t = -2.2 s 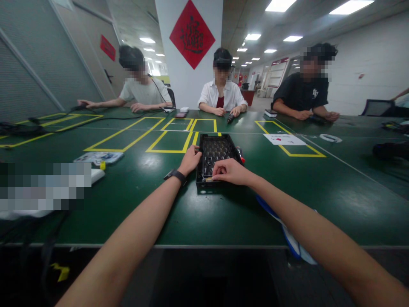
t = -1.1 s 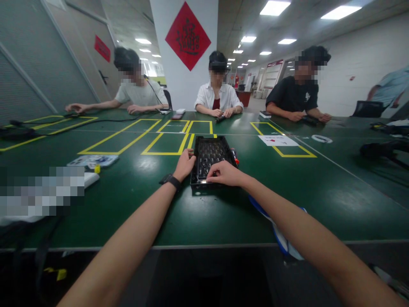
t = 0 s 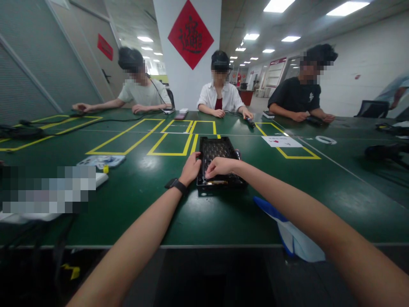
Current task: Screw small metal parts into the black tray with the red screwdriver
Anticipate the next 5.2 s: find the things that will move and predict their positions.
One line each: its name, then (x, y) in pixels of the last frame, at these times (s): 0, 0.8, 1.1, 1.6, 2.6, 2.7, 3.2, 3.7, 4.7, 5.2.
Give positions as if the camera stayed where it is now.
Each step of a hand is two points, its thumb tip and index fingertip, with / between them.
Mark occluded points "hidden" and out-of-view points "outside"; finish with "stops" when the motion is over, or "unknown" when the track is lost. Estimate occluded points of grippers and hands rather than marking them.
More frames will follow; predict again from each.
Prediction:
red and black screwdriver: (239, 155) (240, 156) (241, 157) (239, 138) (231, 147) stops
left hand: (199, 161)/(201, 154) (199, 161)/(201, 154) (200, 160)/(203, 154) (204, 157)/(208, 156) (217, 170)/(214, 169) stops
right hand: (209, 178)/(206, 178) (220, 161)/(218, 158) (241, 162)/(246, 164) (235, 139)/(229, 145) (228, 151)/(223, 150) stops

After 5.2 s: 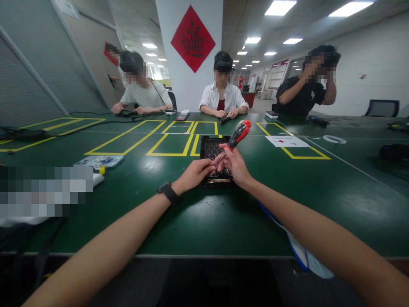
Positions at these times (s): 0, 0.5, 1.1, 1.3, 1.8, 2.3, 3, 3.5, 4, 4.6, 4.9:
red and black screwdriver: (231, 144) (236, 146) (234, 146) (236, 146) (241, 145) (238, 136) (237, 142) (239, 145) (242, 144) (241, 147) (242, 143)

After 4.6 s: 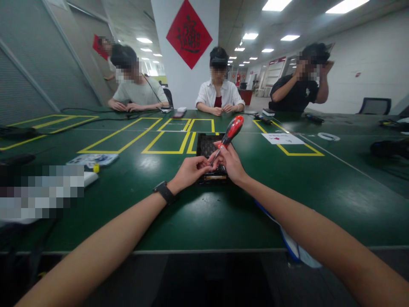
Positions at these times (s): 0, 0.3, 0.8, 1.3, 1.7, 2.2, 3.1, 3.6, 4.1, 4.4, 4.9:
red and black screwdriver: (226, 141) (227, 137) (252, 128) (248, 141) (244, 153) (244, 153) (244, 153) (246, 157) (247, 127) (246, 125) (246, 131)
left hand: (213, 168)/(210, 168) (214, 169)/(211, 167) (208, 160)/(212, 159) (204, 159)/(207, 160) (205, 159)/(207, 161) (205, 160)/(207, 161) (204, 159)/(207, 160) (221, 154)/(222, 159) (220, 151)/(224, 159) (217, 148)/(223, 157) (222, 153)/(224, 161)
right hand: (222, 146)/(218, 145) (224, 145)/(218, 145) (247, 132)/(243, 137) (234, 147)/(239, 147) (215, 166)/(218, 166) (220, 166)/(219, 167) (218, 169)/(217, 170) (241, 158)/(247, 160) (243, 136)/(235, 140) (243, 135)/(235, 139) (241, 138)/(233, 138)

